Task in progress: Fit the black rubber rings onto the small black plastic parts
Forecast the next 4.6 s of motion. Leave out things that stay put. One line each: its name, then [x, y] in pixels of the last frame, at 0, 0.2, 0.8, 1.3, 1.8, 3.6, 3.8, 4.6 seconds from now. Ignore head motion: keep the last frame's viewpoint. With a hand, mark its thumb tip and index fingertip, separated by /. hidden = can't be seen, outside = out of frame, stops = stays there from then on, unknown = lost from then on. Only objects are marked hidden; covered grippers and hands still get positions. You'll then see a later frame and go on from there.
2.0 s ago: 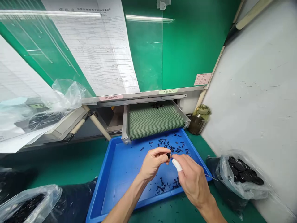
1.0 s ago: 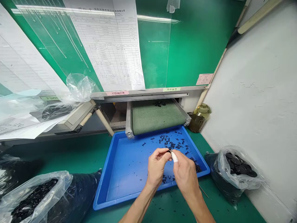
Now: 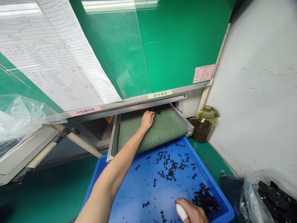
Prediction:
small round black plastic part: hidden [154, 126] outside outside outside hidden hidden hidden
small round black plastic part: hidden hidden hidden hidden hidden hidden [155, 125] outside
left hand: [155, 115]/[156, 114] [154, 122]/[157, 122] outside unknown

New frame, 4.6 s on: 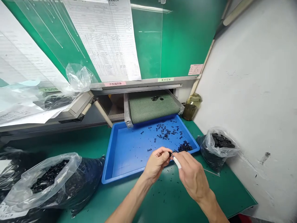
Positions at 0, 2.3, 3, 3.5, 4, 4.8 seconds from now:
small round black plastic part: hidden hidden hidden hidden [164, 113] [166, 147]
left hand: [169, 152]/[171, 152] [153, 100]/[154, 101] [153, 98]/[155, 98] [157, 96]/[155, 97] [165, 113]/[164, 113] [165, 148]/[166, 144]

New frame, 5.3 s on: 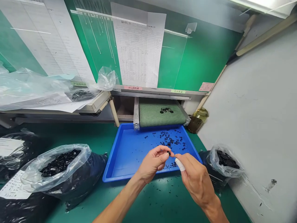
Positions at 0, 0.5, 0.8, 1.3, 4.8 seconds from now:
right hand: [181, 163]/[173, 157] [180, 159]/[171, 156] [178, 158]/[170, 155] [173, 155]/[167, 152] [164, 159]/[159, 158]

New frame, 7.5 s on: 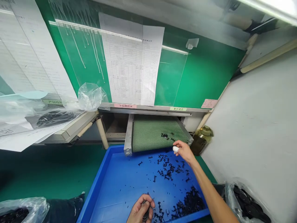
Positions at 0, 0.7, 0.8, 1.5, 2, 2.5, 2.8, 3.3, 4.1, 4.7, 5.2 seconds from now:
stack of round black plastic parts: [146, 212] [150, 212] [147, 213] [144, 212] outside [144, 208] [139, 199] [141, 200] [148, 201] [146, 200] [144, 198]
left hand: [150, 197]/[151, 201] [153, 203]/[155, 201] [151, 201]/[152, 201] [146, 192]/[150, 196] [155, 203]/[154, 211] [149, 194]/[148, 198] [140, 187]/[141, 187] [142, 186]/[144, 190] [148, 188]/[153, 190] [148, 187]/[150, 189] [146, 185]/[149, 189]
right hand: [178, 150]/[173, 146] [167, 180]/[158, 174] [171, 158]/[164, 153] [161, 197]/[151, 195] [158, 211]/[154, 209] [165, 189]/[157, 187] [168, 128]/[165, 126] [162, 114]/[162, 112] [154, 186]/[149, 188] [164, 126]/[161, 124] [161, 118]/[161, 115]

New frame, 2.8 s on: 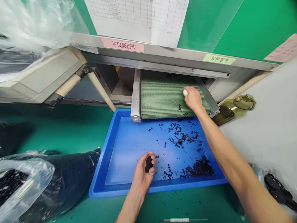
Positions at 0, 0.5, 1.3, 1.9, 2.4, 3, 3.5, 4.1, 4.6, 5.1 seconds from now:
stack of round black plastic parts: [148, 164] [150, 165] [159, 170] [156, 166] [154, 165] [154, 170] [157, 178] [161, 180] [151, 165] [150, 163]
small round black plastic part: hidden hidden hidden hidden hidden [178, 138] [172, 170] hidden hidden hidden
left hand: [150, 153]/[151, 153] [151, 153]/[154, 155] [159, 159]/[164, 159] [159, 156]/[160, 156] [156, 154]/[159, 156] [157, 159]/[159, 156] [161, 167]/[163, 163] [168, 174]/[166, 165] [153, 154]/[152, 149] [152, 151]/[152, 150]
right hand: [188, 94]/[183, 90] [179, 74]/[179, 71] [165, 156]/[160, 156] [182, 90]/[178, 87] [178, 78]/[177, 74] [183, 141]/[175, 132] [173, 172]/[171, 166] [166, 167]/[162, 154] [189, 101]/[183, 98] [180, 85]/[180, 83]

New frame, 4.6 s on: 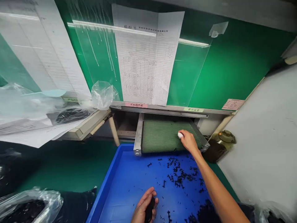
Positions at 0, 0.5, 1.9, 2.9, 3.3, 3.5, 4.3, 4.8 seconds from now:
stack of round black plastic parts: [150, 209] [149, 205] [155, 211] [145, 205] [153, 215] [154, 215] [160, 217] [153, 212]
left hand: [153, 192]/[151, 188] [152, 188]/[152, 189] [159, 199]/[160, 196] [146, 189]/[147, 188] [155, 194]/[157, 194] [158, 197]/[159, 196] [166, 203]/[166, 198] [158, 197]/[158, 194]
right hand: [182, 136]/[177, 133] [174, 123]/[174, 121] [173, 194]/[164, 192] [176, 136]/[173, 134] [173, 185]/[175, 184] [181, 192]/[177, 186] [187, 210]/[179, 194] outside

